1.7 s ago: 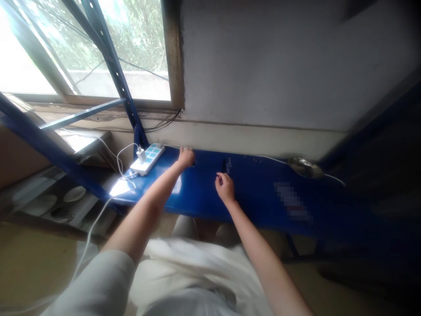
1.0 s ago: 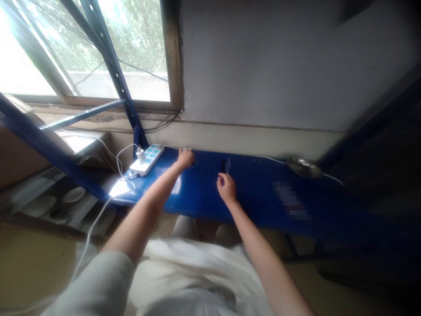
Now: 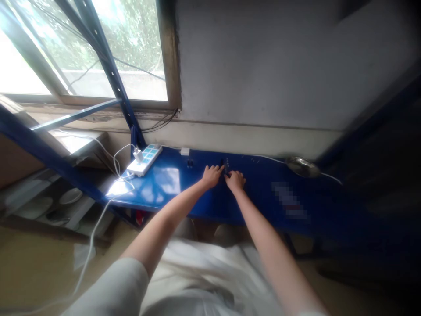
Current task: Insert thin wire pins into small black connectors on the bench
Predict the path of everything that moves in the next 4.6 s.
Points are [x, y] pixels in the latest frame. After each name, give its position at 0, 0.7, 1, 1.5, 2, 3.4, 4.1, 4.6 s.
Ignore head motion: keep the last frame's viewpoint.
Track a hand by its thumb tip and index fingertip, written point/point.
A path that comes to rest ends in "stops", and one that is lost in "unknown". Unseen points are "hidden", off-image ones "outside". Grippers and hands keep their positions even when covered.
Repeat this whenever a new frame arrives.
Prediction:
small black connector: [222, 169] [214, 168] [212, 167] [210, 166] [212, 166] [198, 163] [195, 165] [195, 166]
thin wire pin: hidden [225, 172] [224, 172] [216, 170] [215, 169] hidden hidden hidden
left hand: [220, 174]/[224, 166] [214, 170]/[215, 169] [213, 169]/[214, 167] [210, 165]/[211, 164] [212, 165]/[213, 163] [199, 159]/[200, 159] [195, 161]/[196, 161] [195, 162]/[197, 162]
right hand: [226, 176]/[228, 175] [225, 173]/[227, 173] [224, 174]/[224, 175] [217, 173]/[217, 175] [217, 173]/[217, 175] [216, 179]/[213, 178] stops

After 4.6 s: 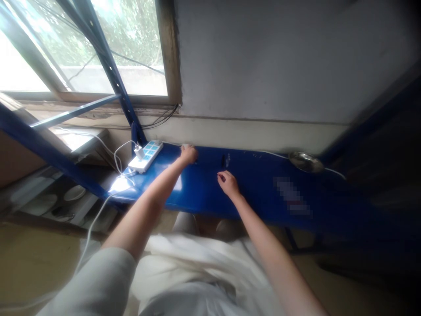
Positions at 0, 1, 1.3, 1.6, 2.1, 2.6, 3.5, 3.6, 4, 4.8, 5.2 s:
small black connector: hidden [223, 163] [222, 162] [218, 167] [212, 168] [212, 165] [216, 166] [217, 167] [211, 160] [201, 161] [200, 161]
thin wire pin: hidden hidden hidden [227, 168] [227, 166] [224, 168] [219, 169] [219, 168] [212, 163] hidden hidden
left hand: [196, 158]/[198, 158] [221, 169]/[225, 159] [220, 166]/[222, 167] [217, 168]/[217, 167] [212, 168]/[212, 167] [211, 166]/[211, 165] [215, 167]/[216, 165] [216, 168]/[218, 166] [210, 157]/[212, 158] [200, 157]/[202, 159] [198, 156]/[201, 158]
right hand: [220, 176]/[216, 175] [228, 175]/[226, 173] [230, 172]/[229, 171] [228, 170]/[228, 169] [227, 167]/[227, 167] [225, 168]/[224, 169] [221, 170]/[220, 172] [221, 170]/[220, 172] [223, 171]/[223, 169] [224, 175]/[222, 172] [224, 175]/[221, 173]

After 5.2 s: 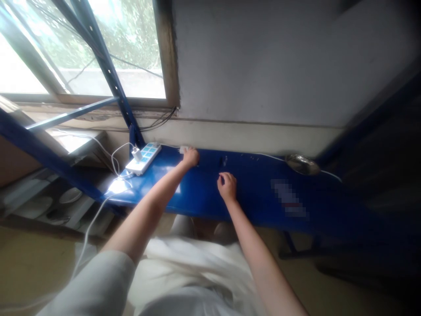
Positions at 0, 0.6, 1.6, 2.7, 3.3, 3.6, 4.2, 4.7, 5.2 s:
small black connector: hidden hidden [221, 162] [205, 174] [204, 168] [207, 165] [208, 163] [209, 163] [213, 166]
thin wire pin: hidden hidden hidden hidden [225, 165] [224, 165] [214, 164] [213, 165] [215, 167]
left hand: [196, 159]/[199, 160] [197, 160]/[199, 160] [218, 170]/[224, 158] [205, 175]/[203, 175] [204, 169]/[203, 169] [206, 166]/[206, 166] [207, 165]/[206, 164] [207, 166]/[209, 157] [213, 165]/[214, 165]
right hand: [221, 177]/[218, 175] [221, 178]/[218, 176] [223, 177]/[220, 176] [228, 171]/[227, 170] [225, 165]/[226, 166] [224, 167]/[223, 167] [215, 167]/[216, 169] stops

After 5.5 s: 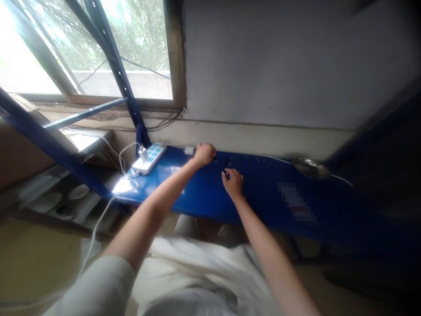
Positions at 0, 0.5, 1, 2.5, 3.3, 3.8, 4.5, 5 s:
small black connector: [214, 158] [207, 163] stops
small black connector: [226, 162] [226, 162] [226, 162] [227, 164] [212, 171] [211, 169] [213, 164] [222, 163]
left hand: [213, 155]/[215, 157] [206, 160]/[208, 161] [207, 161]/[208, 161] [225, 163]/[227, 163] [212, 172]/[210, 171] [212, 170]/[209, 169] [213, 164]/[211, 163] [222, 162]/[220, 161]
right hand: [224, 173]/[224, 171] [227, 176]/[226, 174] [227, 176]/[225, 175] [230, 176]/[227, 175] [224, 168]/[228, 164] [228, 166]/[228, 164] [232, 161]/[232, 163] [230, 158]/[230, 161]

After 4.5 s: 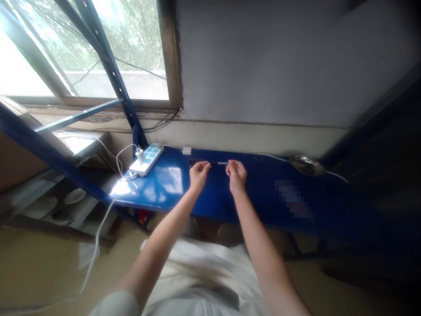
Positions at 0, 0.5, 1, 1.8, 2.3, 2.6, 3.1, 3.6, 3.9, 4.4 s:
small black connector: [211, 164] [220, 163] [215, 163] [210, 164] stops
left hand: [210, 164]/[209, 163] [220, 161]/[218, 161] [215, 160]/[217, 160] [209, 162]/[211, 163] [210, 161]/[210, 162] [210, 162]/[210, 161] [209, 155]/[210, 150] [195, 170]/[199, 175] stops
right hand: [230, 160]/[230, 163] [227, 158]/[228, 161] [239, 169]/[237, 169] [232, 175]/[231, 174] [233, 175]/[231, 175] [233, 175]/[231, 174] [233, 175]/[231, 175] [232, 175]/[231, 175] [232, 175]/[231, 174] [255, 179]/[266, 170]

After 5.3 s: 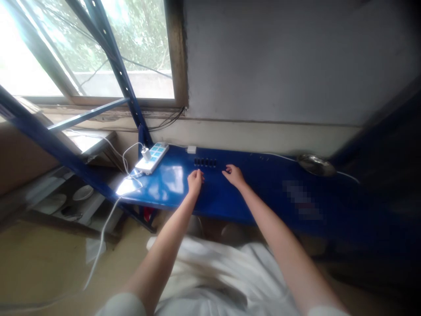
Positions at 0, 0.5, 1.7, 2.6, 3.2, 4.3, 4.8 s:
small black connector: [215, 163] [214, 163] [223, 168] [216, 161] [220, 161] [213, 163] [216, 166]
left hand: [199, 170]/[203, 175] [200, 170]/[203, 175] [202, 170]/[205, 176] [216, 159]/[215, 157] [218, 159]/[218, 162] [213, 158]/[211, 167] [216, 165]/[214, 166]
right hand: [224, 171]/[226, 167] [214, 168]/[215, 166] [222, 172]/[223, 171] [226, 155]/[224, 155] [226, 151]/[230, 165] [226, 156]/[229, 169] [218, 165]/[219, 166]

